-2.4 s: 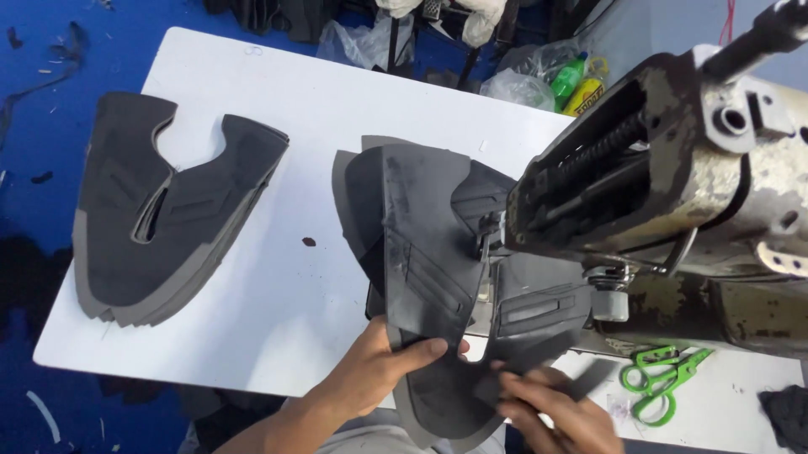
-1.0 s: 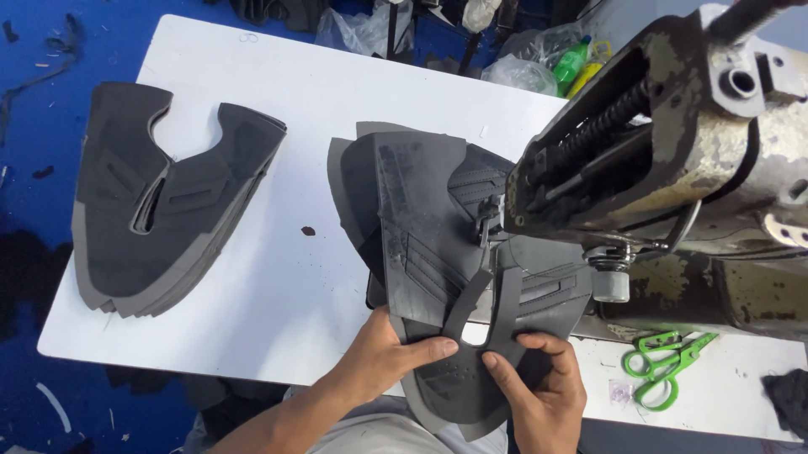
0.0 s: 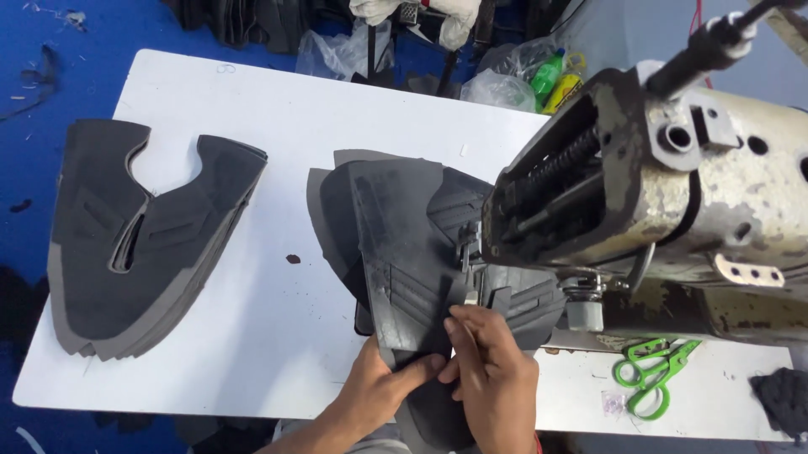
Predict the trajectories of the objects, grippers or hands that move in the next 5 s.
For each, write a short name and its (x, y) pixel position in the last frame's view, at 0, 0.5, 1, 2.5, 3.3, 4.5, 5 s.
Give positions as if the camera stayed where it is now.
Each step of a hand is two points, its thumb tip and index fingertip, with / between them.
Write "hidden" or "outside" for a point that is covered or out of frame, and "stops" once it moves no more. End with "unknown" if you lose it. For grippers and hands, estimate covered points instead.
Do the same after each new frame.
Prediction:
black shoe upper with grey edge: (423, 309) (428, 307) (422, 295) (422, 290) (430, 279) (458, 255) (449, 259)
black U-shaped eyestay strip: (461, 322) (461, 311) (451, 303) (453, 310) (455, 280) (465, 261) (462, 261)
left hand: (434, 360)/(438, 352) (435, 356)/(445, 341) (445, 338)/(452, 321) (442, 327)/(446, 309) (454, 307)/(458, 288) (454, 252)/(441, 188) (455, 241)/(486, 221)
right hand: (450, 330)/(457, 309) (452, 327)/(454, 307) (454, 304)/(454, 283) (520, 219)/(519, 201) (495, 311)/(458, 280) (477, 290)/(482, 274) (470, 293)/(496, 270)

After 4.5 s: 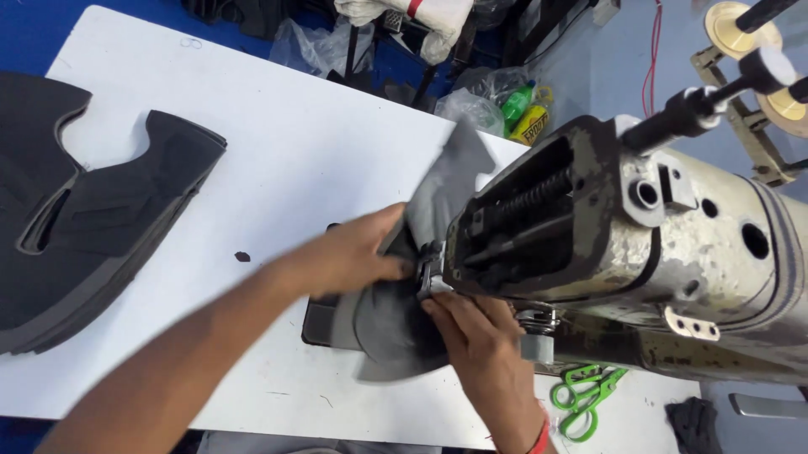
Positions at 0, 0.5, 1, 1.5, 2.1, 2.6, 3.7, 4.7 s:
black shoe upper with grey edge: (417, 271) (407, 273) (403, 285) (412, 315) (389, 318) (382, 327) (389, 295) (402, 310)
black U-shaped eyestay strip: (423, 277) (420, 277) (415, 280) (423, 282) (421, 304) (415, 294) (423, 251) (389, 272)
left hand: (413, 267)/(408, 200) (416, 256)/(448, 238) (404, 328)/(401, 328) (409, 296)/(392, 285) (416, 262)/(410, 192) (410, 317)/(397, 260) (407, 267)/(403, 221) (392, 293)/(386, 271)
right hand: (432, 309)/(439, 294) (424, 311)/(453, 291) (435, 323)/(431, 292) (438, 319)/(436, 291) (427, 332)/(435, 304) (411, 348)/(427, 313) (422, 319)/(432, 295) (501, 335)/(548, 310)

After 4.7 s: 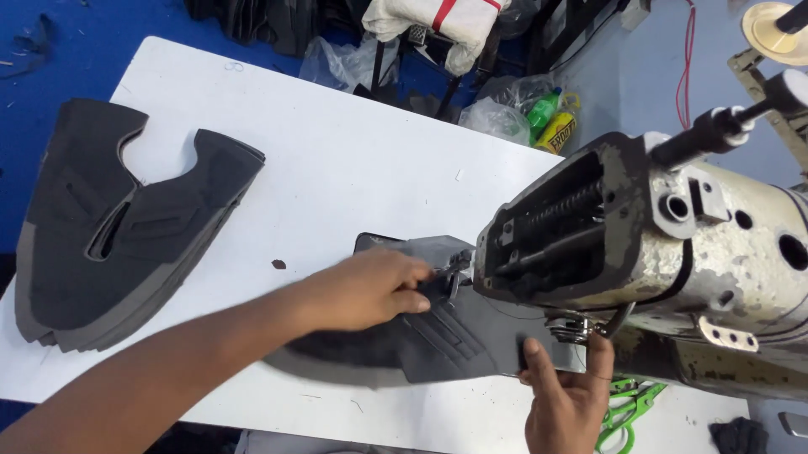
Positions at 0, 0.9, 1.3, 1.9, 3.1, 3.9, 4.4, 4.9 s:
black shoe upper with grey edge: (436, 322) (444, 339) (442, 330) (430, 303) (376, 266) (405, 314) (429, 313) (436, 301)
black U-shaped eyestay strip: (423, 284) (451, 320) (446, 312) (446, 272) (407, 266) (430, 289) (429, 284) (436, 276)
left hand: (427, 305)/(420, 283) (456, 318)/(445, 289) (429, 341)/(392, 344) (427, 300)/(429, 301) (443, 316)/(413, 311) (442, 307)/(416, 316) (432, 330)/(433, 304) (430, 335)/(435, 280)
right hand: (536, 348)/(585, 322) (441, 393)/(485, 330) (435, 382)/(484, 324) (445, 336)/(486, 294) (509, 316)/(515, 307) (462, 352)/(471, 313) (458, 394)/(474, 350) (480, 349)/(487, 310)

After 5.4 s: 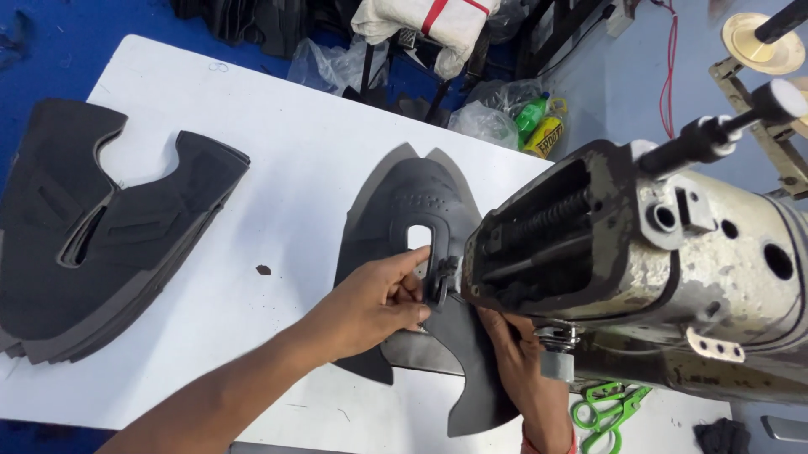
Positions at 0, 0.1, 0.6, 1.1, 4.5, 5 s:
black shoe upper with grey edge: (429, 271) (428, 266) (425, 265) (408, 252) (421, 240) (421, 240)
black shoe upper with grey edge: (98, 233) (98, 233) (98, 233) (98, 233) (62, 235) (266, 441)
black U-shaped eyestay strip: (432, 246) (430, 238) (430, 239) (414, 231) (426, 244) (426, 244)
left hand: (429, 309)/(434, 249) (429, 302)/(439, 247) (428, 297)/(434, 265) (432, 282)/(427, 255) (107, 225)/(8, 188) outside/(178, 394)
right hand: (500, 327)/(487, 300) (513, 326)/(492, 297) (510, 315)/(493, 291) (542, 353)/(548, 343) unknown

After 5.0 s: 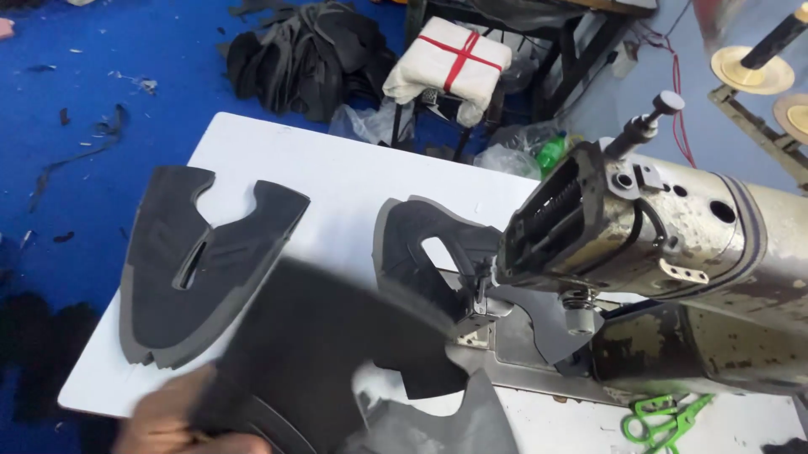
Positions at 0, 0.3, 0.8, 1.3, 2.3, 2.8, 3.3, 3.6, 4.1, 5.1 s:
black shoe upper with grey edge: (328, 378) (435, 406) (442, 314) (439, 315) (433, 344) (432, 338) (432, 329) (429, 327) (426, 321) (431, 307)
black U-shaped eyestay strip: hidden hidden hidden (620, 377) (464, 377) (466, 373) (463, 367) (455, 355) (455, 347) (462, 331)
left hand: (252, 427)/(251, 359) (395, 419)/(410, 387) (423, 291)/(427, 291) (439, 388)/(456, 352) (437, 392)/(441, 367) (440, 388)/(441, 367) (439, 376)/(438, 362) (441, 376)/(444, 354) (441, 373)/(445, 350) (456, 355)/(457, 330)

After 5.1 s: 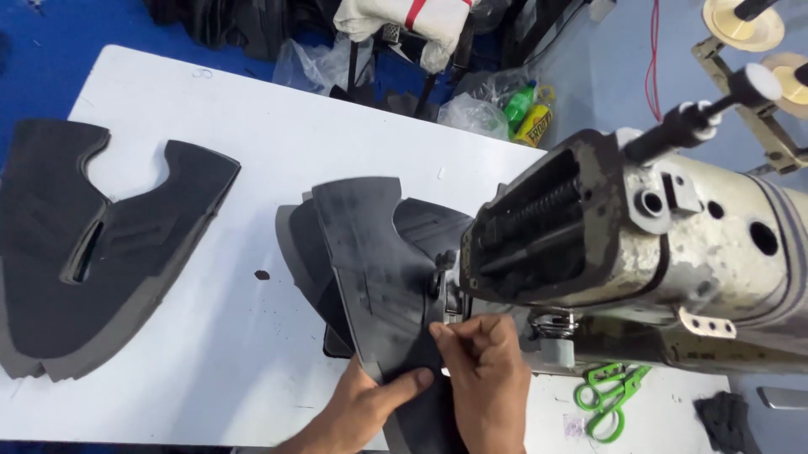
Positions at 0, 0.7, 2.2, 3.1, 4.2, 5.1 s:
black shoe upper with grey edge: (404, 233) (365, 158) hidden hidden hidden hidden
black shoe upper with grey edge: (398, 322) (404, 313) (409, 299) (420, 277) (422, 296) (420, 335)
black U-shaped eyestay strip: (433, 334) (432, 337) (432, 299) (436, 282) (437, 295) (439, 304)
left hand: (425, 371)/(427, 339) (422, 368)/(421, 316) (428, 329)/(432, 304) (423, 297)/(380, 239) (372, 317)/(383, 315) (428, 289)/(417, 262)
right hand: (443, 325)/(464, 330) (401, 125)/(414, 104) (453, 342)/(444, 310) (455, 326)/(457, 306) (458, 338)/(454, 306) (454, 336)/(453, 307)

